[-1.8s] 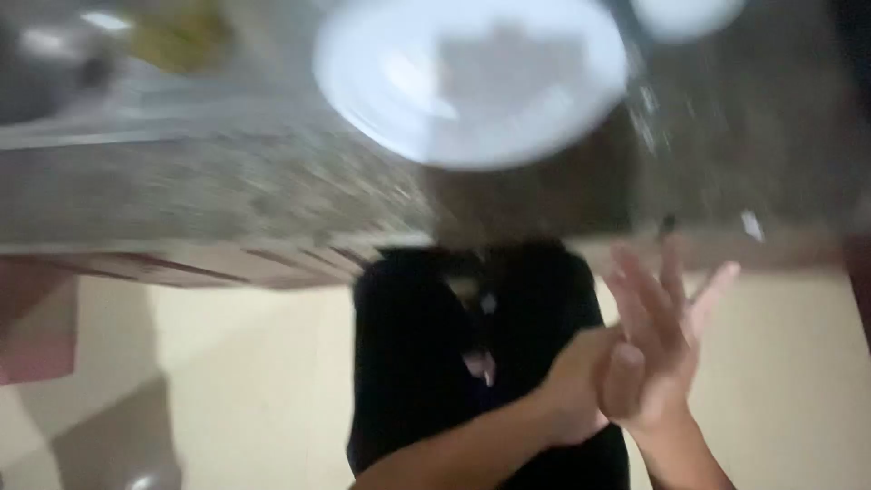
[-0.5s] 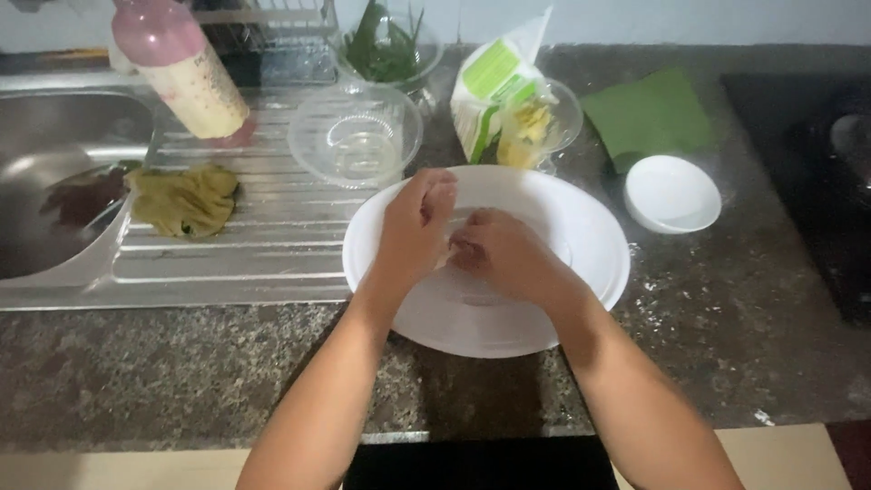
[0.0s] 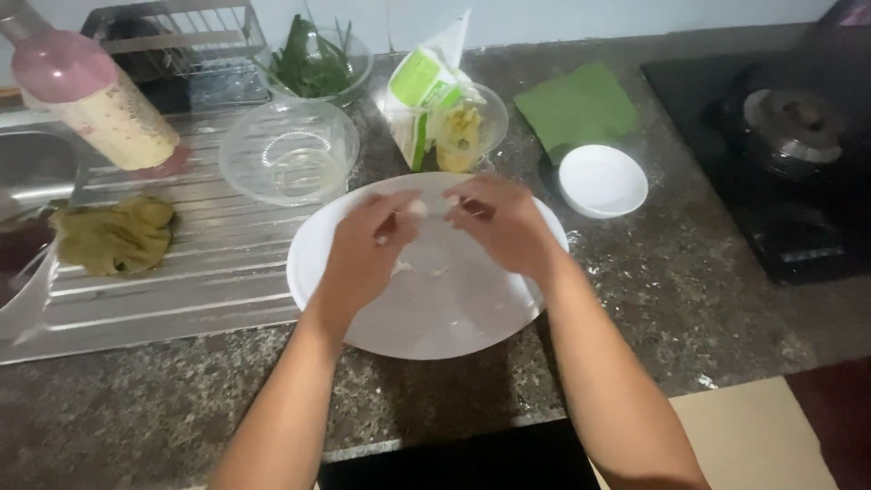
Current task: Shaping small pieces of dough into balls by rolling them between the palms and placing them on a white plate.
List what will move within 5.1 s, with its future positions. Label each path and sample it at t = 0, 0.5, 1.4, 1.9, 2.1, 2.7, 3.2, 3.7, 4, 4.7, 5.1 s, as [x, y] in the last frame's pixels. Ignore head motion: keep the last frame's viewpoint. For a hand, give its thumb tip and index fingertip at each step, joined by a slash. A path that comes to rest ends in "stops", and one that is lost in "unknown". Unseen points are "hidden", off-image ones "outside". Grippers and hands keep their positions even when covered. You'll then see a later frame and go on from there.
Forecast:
small white dough piece: [453, 201] [466, 184] [434, 191] [430, 196] [429, 198] [425, 205] [427, 197] [429, 189] [429, 195] [430, 207] [426, 221]
small white dough piece: [416, 207] [441, 237] hidden hidden hidden hidden hidden hidden hidden hidden hidden
left hand: [414, 218]/[418, 198] [431, 244]/[444, 230] [428, 226]/[429, 175] [427, 224]/[430, 180] [423, 225]/[425, 178] [418, 227]/[427, 176] [422, 229]/[420, 173] [425, 230]/[424, 178] [418, 239]/[415, 174] [424, 227]/[432, 192] [434, 234]/[431, 181]
right hand: [451, 214]/[444, 190] [468, 195]/[463, 173] [424, 195]/[422, 180] [420, 203]/[416, 189] [420, 199]/[413, 184] [408, 207]/[406, 189] [416, 202]/[416, 187] [420, 194]/[413, 198] [419, 202]/[401, 212] [426, 204]/[402, 233] [444, 198]/[404, 222]

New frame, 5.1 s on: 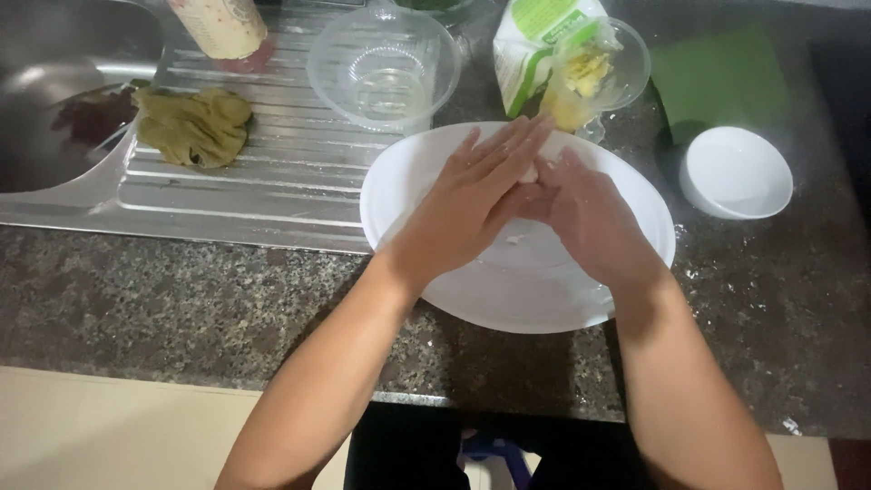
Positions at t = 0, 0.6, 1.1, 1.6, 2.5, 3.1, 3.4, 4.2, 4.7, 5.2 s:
small white dough piece: [529, 173] [547, 139] [547, 148] [388, 87] [476, 129] [527, 154] [541, 157] [538, 171] [576, 154] [561, 160]
left hand: [531, 189]/[548, 127] [525, 175]/[536, 109] [536, 160]/[542, 125] [385, 90]/[407, 97] [412, 103]/[474, 93] [521, 156]/[547, 148] [528, 156]/[548, 140] [526, 161]/[529, 154] [528, 157]/[551, 135] [548, 189]/[563, 142]
right hand: [561, 150]/[504, 169] [540, 143]/[527, 135] [530, 164]/[550, 139] [538, 147]/[527, 123] [463, 148]/[454, 114] [544, 174]/[543, 152] [555, 164]/[564, 138] [535, 195]/[544, 161] [569, 165]/[583, 141] [554, 167]/[551, 150]

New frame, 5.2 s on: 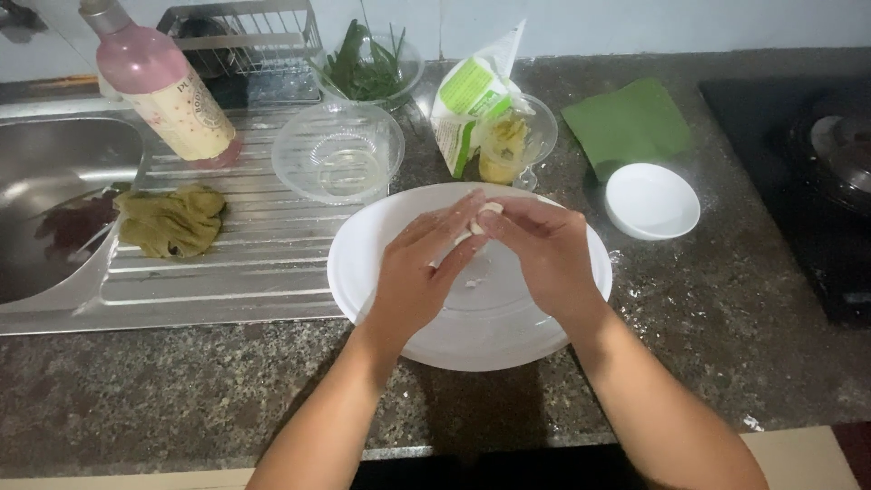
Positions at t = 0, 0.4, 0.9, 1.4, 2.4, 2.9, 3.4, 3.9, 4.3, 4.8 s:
small white dough piece: [487, 214] [476, 220] [473, 213] [468, 220] [448, 211] [468, 219] [463, 219] [469, 226] [480, 218] [473, 218]
left hand: [480, 239]/[483, 199] [470, 232]/[478, 205] [455, 214]/[463, 180] [478, 243]/[471, 195] [444, 212]/[452, 195] [456, 217]/[479, 198] [459, 221]/[472, 200] [464, 222]/[475, 207] [465, 235]/[479, 211] [472, 220]/[478, 212]
right hand: [484, 219]/[480, 205] [492, 215]/[468, 220] [491, 216]/[476, 201] [489, 208]/[464, 204] [477, 227]/[472, 197] [479, 224]/[479, 195] [478, 229]/[470, 202] [476, 235]/[477, 189] [475, 230]/[475, 192] [466, 233]/[471, 188]

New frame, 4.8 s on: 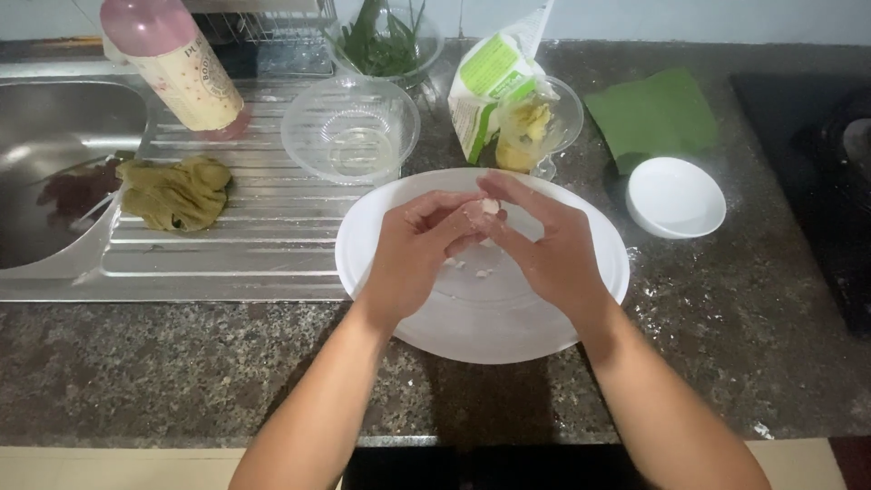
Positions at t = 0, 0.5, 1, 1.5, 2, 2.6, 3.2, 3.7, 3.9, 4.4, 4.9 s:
small white dough piece: [490, 207] [486, 203] [492, 196] [490, 198] [479, 201] [465, 204] [489, 211] [476, 213] [479, 214] [489, 210] [479, 225]
left hand: [490, 208]/[495, 201] [465, 195]/[491, 189] [485, 228]/[493, 179] [493, 231]/[493, 176] [472, 212]/[478, 192] [455, 200]/[459, 187] [486, 217]/[492, 188] [481, 220]/[482, 188] [484, 222]/[490, 192] [482, 220]/[492, 184] [479, 213]/[488, 189]
right hand: [481, 222]/[489, 174] [482, 218]/[488, 175] [501, 200]/[502, 180] [497, 195]/[477, 188] [509, 201]/[463, 207] [486, 215]/[449, 223] [505, 207]/[474, 206] [494, 218]/[463, 221] [492, 219]/[461, 223] [501, 202]/[478, 213] [500, 203]/[467, 227]

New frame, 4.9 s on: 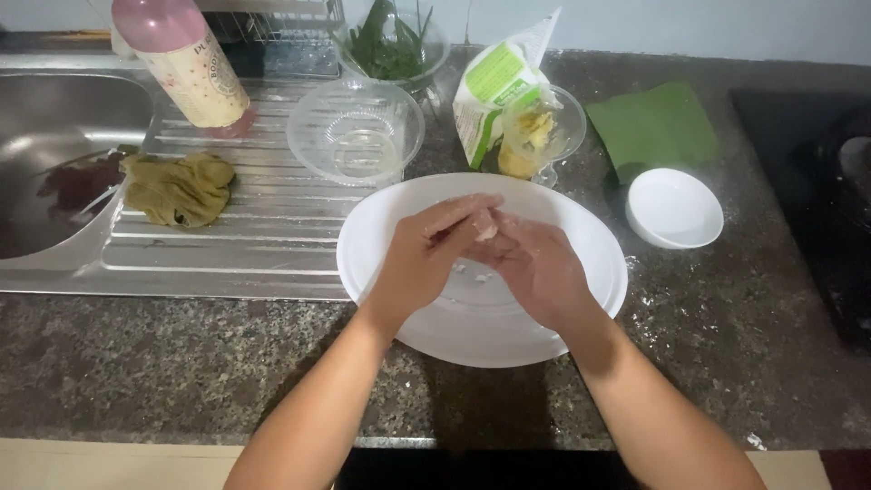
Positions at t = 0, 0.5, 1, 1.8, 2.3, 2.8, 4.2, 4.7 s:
small white dough piece: [486, 230] hidden hidden [503, 203] [494, 211] [486, 219] [492, 209] [484, 213]
left hand: [486, 218]/[495, 195] [487, 220]/[500, 180] [484, 232]/[499, 195] [488, 230]/[507, 182] [476, 228]/[491, 191] [473, 227]/[490, 201] [491, 236]/[497, 181] [480, 232]/[488, 191]
right hand: [507, 209]/[474, 232] [503, 205]/[477, 217] [518, 196]/[458, 205] [501, 205]/[484, 203] [509, 201]/[472, 219] [508, 206]/[471, 228] [500, 213]/[486, 213] [507, 216]/[483, 216]

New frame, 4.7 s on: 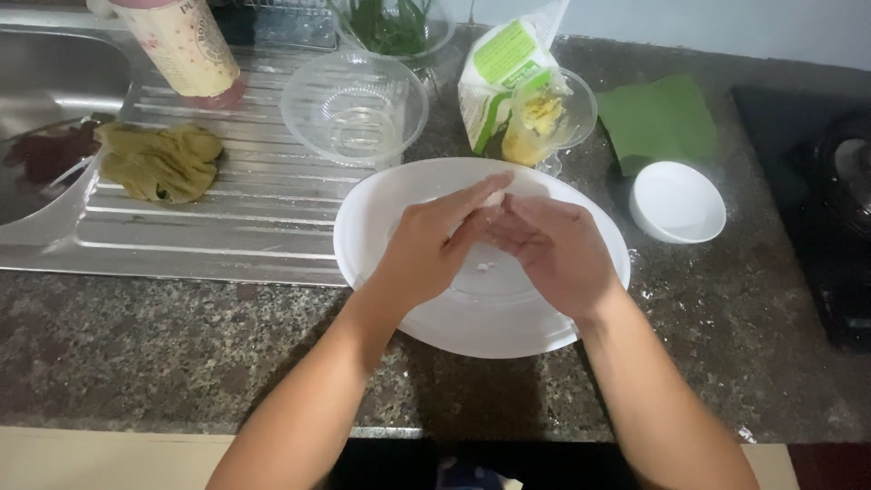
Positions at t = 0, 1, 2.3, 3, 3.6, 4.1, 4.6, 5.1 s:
small white dough piece: [494, 199] [497, 190] [509, 204] [502, 201] [504, 218] [501, 207] [496, 195] [487, 191]
left hand: [489, 218]/[500, 175] [498, 192]/[507, 175] [497, 211]/[521, 171] [497, 217]/[511, 162] [493, 240]/[516, 195] [507, 209]/[516, 190] [497, 187]/[517, 182] [509, 237]/[524, 201]
right hand: [516, 203]/[492, 202] [500, 202]/[488, 194] [520, 193]/[503, 197] [526, 196]/[494, 205] [553, 179]/[490, 221] [547, 184]/[489, 221] [557, 187]/[495, 208] [563, 189]/[536, 205]

